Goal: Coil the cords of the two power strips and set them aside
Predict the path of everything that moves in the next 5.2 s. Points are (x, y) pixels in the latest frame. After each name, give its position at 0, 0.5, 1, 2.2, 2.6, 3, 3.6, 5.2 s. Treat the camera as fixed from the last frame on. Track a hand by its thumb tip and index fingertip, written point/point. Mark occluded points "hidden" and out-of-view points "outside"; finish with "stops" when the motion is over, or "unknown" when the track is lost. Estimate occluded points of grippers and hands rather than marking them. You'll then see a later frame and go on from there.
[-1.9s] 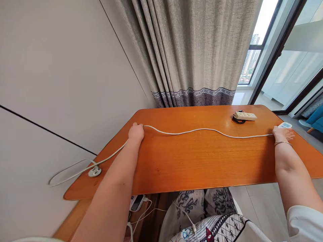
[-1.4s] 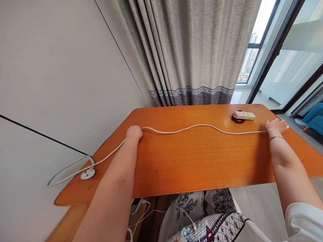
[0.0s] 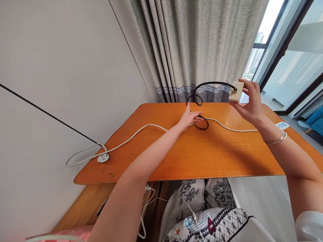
white power strip with blue sockets and white cord: (282, 126) (282, 126) (282, 126) (282, 126) (282, 126) (280, 126) hidden (198, 130)
cream power strip with black cord: (236, 92) (265, 117) (282, 129) (295, 133) (291, 135) (291, 135) hidden (204, 143)
left hand: (200, 113)/(187, 103) (156, 82)/(167, 81) (143, 84)/(147, 83) unknown
right hand: (230, 101)/(237, 79) (264, 122)/(265, 110) (282, 132)/(279, 124) (266, 127)/(264, 124) (216, 128)/(219, 116) (211, 122)/(212, 121) (201, 68)/(210, 79) unknown

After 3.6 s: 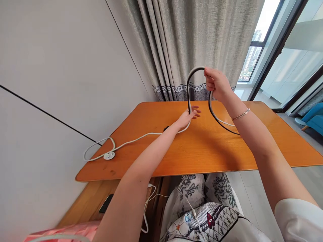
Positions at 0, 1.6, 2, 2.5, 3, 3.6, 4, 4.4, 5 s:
white power strip with blue sockets and white cord: hidden (196, 127) (187, 119) (188, 114) hidden hidden hidden hidden hidden
cream power strip with black cord: hidden (203, 140) (195, 130) (194, 122) (194, 119) (200, 126) (202, 130) (200, 127) (198, 124)
left hand: (197, 110)/(199, 108) (188, 116)/(188, 122) (176, 104)/(178, 110) (179, 95)/(179, 103) (188, 90)/(189, 102) (187, 104)/(202, 116) (210, 119)/(203, 121) (205, 114)/(202, 118) (200, 113)/(196, 114)

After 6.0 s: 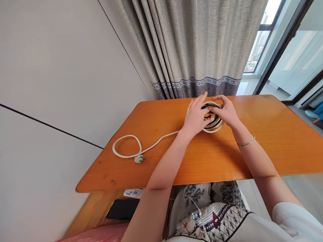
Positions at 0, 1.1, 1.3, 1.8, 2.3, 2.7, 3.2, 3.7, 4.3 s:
cream power strip with black cord: (209, 123) (214, 133) (217, 132) (221, 131) (214, 136) (215, 139) (215, 139) (215, 143) (217, 142)
left hand: (208, 117)/(210, 114) (211, 114)/(210, 113) (214, 118)/(211, 111) (216, 132)/(214, 98) (214, 132)/(217, 106) (217, 140)/(221, 100) (205, 132)/(218, 110) (206, 132)/(222, 107) (206, 124)/(219, 115)
right hand: (209, 109)/(212, 101) (210, 112)/(208, 109) (214, 109)/(215, 110) (216, 106)/(213, 106) (209, 110)/(218, 110) (220, 99)/(227, 107) (224, 112)/(230, 116) (224, 118)/(227, 118) (218, 115)/(229, 113)

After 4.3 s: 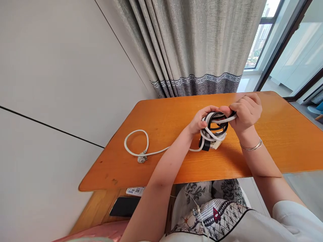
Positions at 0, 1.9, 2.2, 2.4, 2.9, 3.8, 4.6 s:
white power strip with blue sockets and white cord: hidden hidden (201, 136) (194, 153) (197, 141) (223, 118) (220, 121)
cream power strip with black cord: (217, 141) (227, 119) (208, 144) (203, 154) (207, 147) (241, 125) (233, 129)
left hand: (205, 123)/(219, 113) (173, 102)/(173, 105) unknown
right hand: (217, 114)/(229, 111) (249, 78)/(245, 87) (231, 93)/(226, 100) (213, 107)/(210, 111) (224, 96)/(220, 103) (294, 74)/(277, 81) (265, 75)/(257, 79)

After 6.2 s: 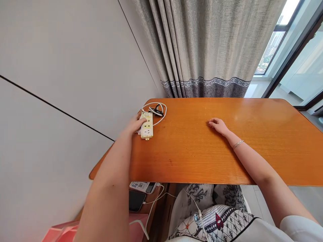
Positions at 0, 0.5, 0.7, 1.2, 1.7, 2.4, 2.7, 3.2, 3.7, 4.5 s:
white power strip with blue sockets and white cord: (141, 124) (139, 124) (139, 124) (140, 122) (140, 122) (140, 122) (140, 122) (140, 122) (156, 122) (188, 121)
cream power strip with black cord: (147, 125) (147, 129) (142, 132) (146, 129) (146, 129) (146, 129) (146, 129) (146, 129) (158, 129) (183, 129)
left hand: (149, 120)/(146, 117) (154, 127)/(148, 112) (164, 124)/(156, 108) (211, 130)/(210, 123) (211, 131)/(211, 125) (210, 132)/(210, 126) (210, 131)/(210, 126) (203, 125)/(202, 117) unknown
right hand: (208, 123)/(208, 123) (209, 124)/(208, 124) (209, 124)/(208, 124) (211, 121)/(210, 120) (211, 125)/(209, 123) (211, 127)/(208, 124) (211, 128)/(208, 124) (211, 127)/(208, 122) (211, 127)/(207, 124) (208, 124)/(210, 110)

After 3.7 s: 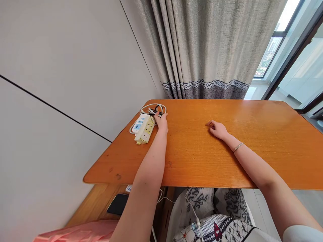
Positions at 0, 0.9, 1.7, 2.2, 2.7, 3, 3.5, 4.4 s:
white power strip with blue sockets and white cord: (155, 123) (189, 122) (190, 123) (186, 125) (185, 124) (184, 124) (183, 125) (186, 125)
cream power strip with black cord: (157, 130) (183, 130) (184, 133) (180, 134) (180, 134) (179, 132) (179, 133) (182, 134)
right hand: (211, 129)/(207, 126) (208, 125)/(210, 112) (215, 121)/(215, 112) (211, 121)/(208, 113) (208, 123)/(205, 114) (207, 123)/(206, 115) (209, 121)/(212, 114) (211, 118)/(212, 114)

